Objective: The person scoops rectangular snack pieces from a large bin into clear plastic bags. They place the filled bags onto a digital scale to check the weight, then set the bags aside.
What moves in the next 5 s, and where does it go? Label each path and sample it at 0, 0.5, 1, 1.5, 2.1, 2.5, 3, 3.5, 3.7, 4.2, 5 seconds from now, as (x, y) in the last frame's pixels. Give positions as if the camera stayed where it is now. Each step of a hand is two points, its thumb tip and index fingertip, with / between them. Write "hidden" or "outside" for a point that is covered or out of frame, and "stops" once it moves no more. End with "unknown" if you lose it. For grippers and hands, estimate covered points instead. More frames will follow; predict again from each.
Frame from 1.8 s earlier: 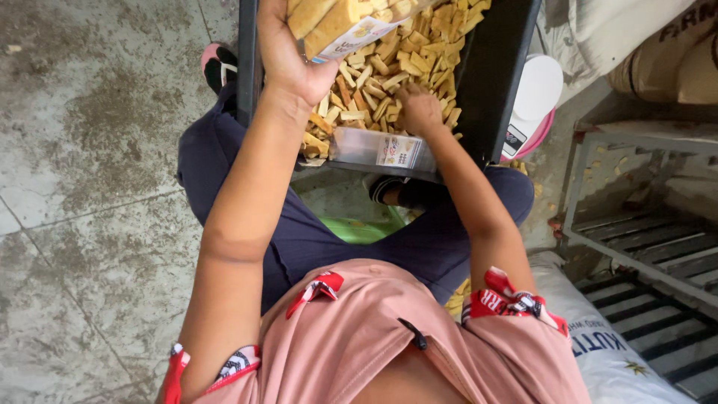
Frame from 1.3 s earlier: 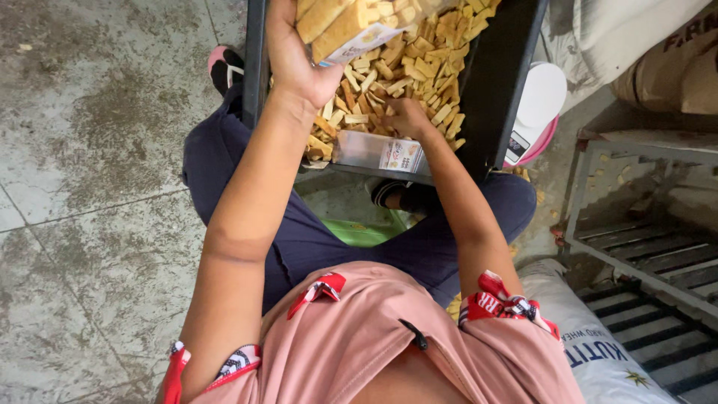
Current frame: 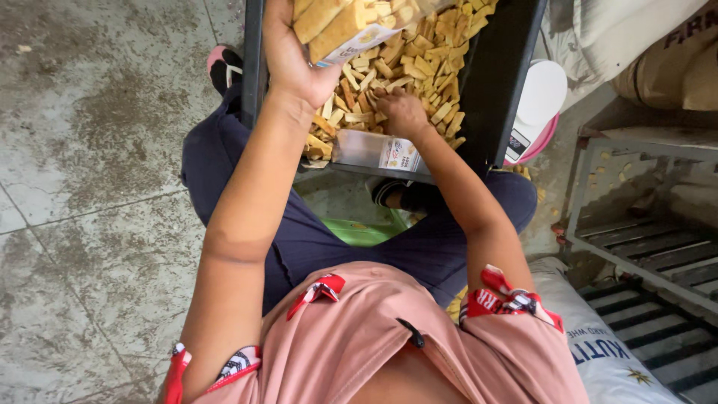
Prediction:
clear labeled bag filled with snacks: (353, 25) (353, 25) (357, 25) (356, 27) (356, 28) (372, 32) (429, 96) (427, 135) (443, 140) (563, 130) (572, 105)
handful of rectangular snack pieces: hidden hidden hidden (439, 56) (429, 68) (445, 84) (512, 106) (442, 156) (447, 149) hidden hidden
left hand: outside outside outside outside outside outside (380, 58)/(434, 65) (396, 104)/(435, 112) (390, 93)/(436, 101) (416, 154)/(411, 126) (373, 150)/(382, 141)
right hand: (386, 119)/(378, 105) (402, 114)/(395, 100) (402, 120)/(395, 112) (421, 80)/(419, 67) (417, 82)/(425, 67) (432, 86)/(432, 70) (500, 142)/(498, 93) (453, 188)/(443, 130) (502, 192)/(505, 150) (628, 128)/(640, 136) (584, 133)/(596, 122)

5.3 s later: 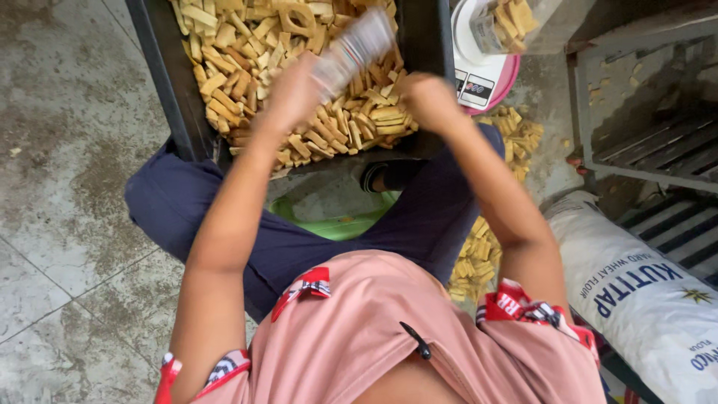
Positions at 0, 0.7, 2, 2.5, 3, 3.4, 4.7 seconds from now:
clear labeled bag filled with snacks: (505, 22) (505, 22) hidden (496, 30) (487, 25) (496, 26) hidden
stack of empty labeled plastic bags: (346, 58) (227, 24) (228, 21) (242, 87) (250, 80) (263, 78) (201, 51)
left hand: (317, 90)/(311, 77) (224, 27)/outside (228, 44)/(209, 28) (233, 94)/(225, 76) (239, 84)/(216, 44) (259, 74)/(267, 46) (242, 74)/(248, 55)
right hand: (406, 97)/(401, 91) (376, 126)/(377, 115) unknown

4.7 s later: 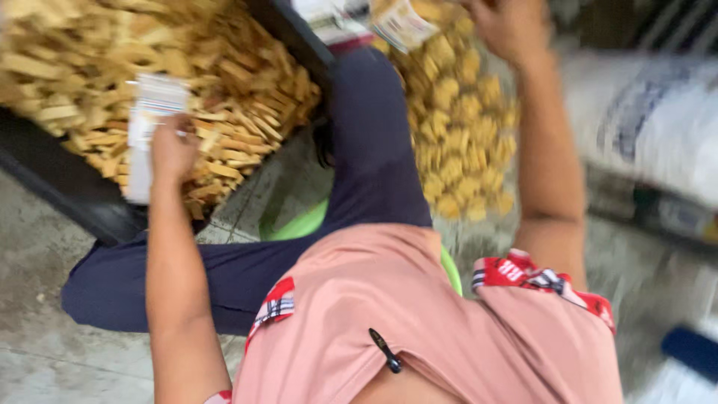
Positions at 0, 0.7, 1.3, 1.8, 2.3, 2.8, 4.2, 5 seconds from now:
clear labeled bag filled with snacks: hidden (468, 231) (372, 117) (368, 124) hidden hidden hidden hidden
stack of empty labeled plastic bags: (151, 132) (109, 122) (115, 148) (127, 146) (126, 153) (134, 144) (143, 137) (164, 159)
single clear plastic bag with label: hidden hidden hidden hidden hidden hidden (185, 107) (245, 118)
left hand: (188, 136)/(185, 117) (125, 143)/(75, 134) (108, 170)/(83, 161) (132, 172)/(107, 159) (131, 177)/(106, 165) (148, 173)/(127, 165) (202, 139)/(179, 120) (176, 61)/(189, 62)

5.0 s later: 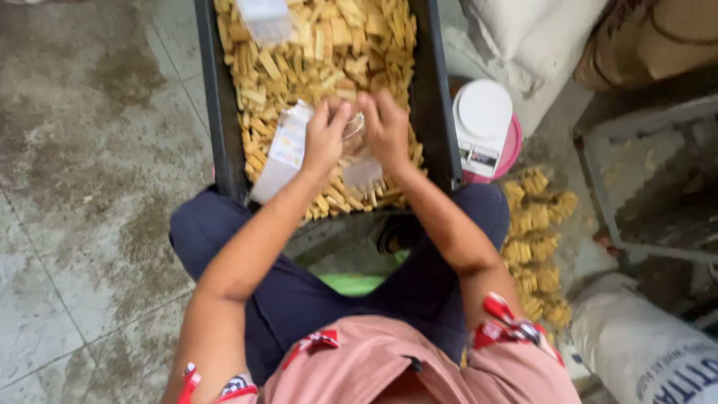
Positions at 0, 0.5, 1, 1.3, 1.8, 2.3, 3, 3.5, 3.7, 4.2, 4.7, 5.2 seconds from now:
single clear plastic bag with label: (359, 157) (355, 177) (363, 162) (352, 162) (350, 175) (347, 166) (353, 167) (356, 151) (352, 143) (350, 142) (357, 146) (349, 138)
left hand: (340, 98)/(346, 102) (323, 110)/(336, 140) (355, 130)/(351, 128) (358, 132)/(348, 131) (368, 137)/(357, 126) (365, 135)/(355, 120) (350, 121)/(350, 111) (357, 135)/(357, 123) (346, 124)/(353, 122) (353, 131)/(353, 123) (360, 135)/(355, 136) (369, 141)/(352, 130)
right hand: (356, 98)/(363, 108) (340, 136)/(347, 147) (376, 100)/(381, 113) (341, 142)/(342, 126) (371, 120)/(348, 105) (386, 115)/(350, 96) (369, 148)/(353, 109) (363, 141)/(353, 111) (361, 144)/(350, 109) (362, 146)/(352, 108) (368, 134)/(358, 110) (363, 145)/(352, 116)

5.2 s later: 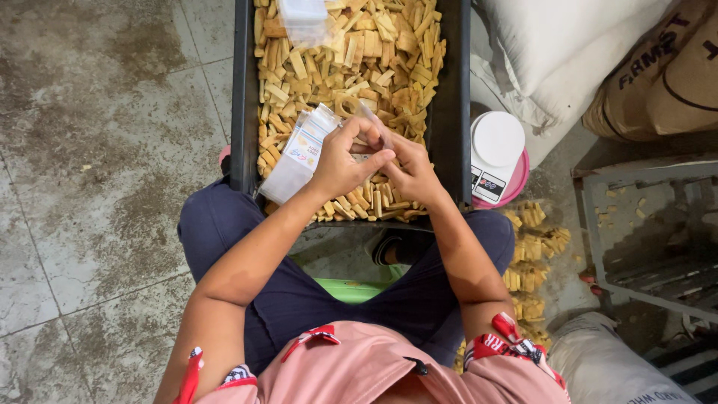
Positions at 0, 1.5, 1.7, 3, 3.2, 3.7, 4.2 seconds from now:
single clear plastic bag with label: (369, 146) (382, 143) (382, 145) (423, 217) (430, 219) (416, 223) (433, 206)
left hand: (390, 152)/(373, 139) (375, 161)/(388, 133) (381, 169)/(397, 140) (408, 198)/(425, 135) (406, 210)/(427, 141) (410, 197)/(429, 152) (406, 203)/(424, 137)
right hand: (380, 155)/(374, 125) (393, 148)/(393, 130) (373, 146)/(374, 125) (382, 193)/(386, 180) (391, 184)/(388, 177) (377, 197)/(375, 189) (389, 183)/(385, 167)

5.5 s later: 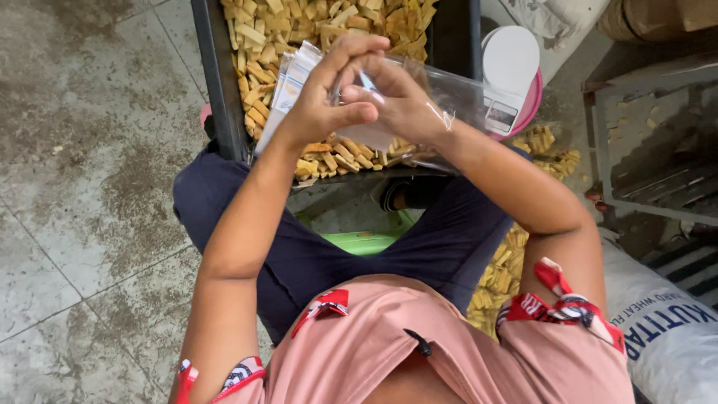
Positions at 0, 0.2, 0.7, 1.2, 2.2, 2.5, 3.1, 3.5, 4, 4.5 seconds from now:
single clear plastic bag with label: (415, 112) (398, 83) (353, 45) (363, 36) (376, 71) (378, 78) (385, 89) (378, 111) (383, 101) (391, 105)
small bunch of rectangular snack pieces: hidden hidden hidden hidden (431, 74) (400, 104) (384, 104) (356, 111) (359, 100) (360, 102)
left hand: (367, 116)/(374, 57) (341, 90)/(350, 37) (246, 39)/outside (263, 26)/outside (305, 55)/(328, 9) (320, 85)/(343, 30) (326, 100)/(349, 38) (322, 102)/(344, 40) (315, 92)/(340, 35) (336, 111)/(367, 51)
right hand: (352, 99)/(336, 86) (362, 95)/(329, 78) (401, 80)/(405, 74) (391, 52)/(392, 45) (447, 84)/(445, 61) (427, 110)/(415, 95) (410, 138)/(397, 95) (403, 169)/(386, 145) (405, 140)/(398, 123) (385, 147)/(376, 132)

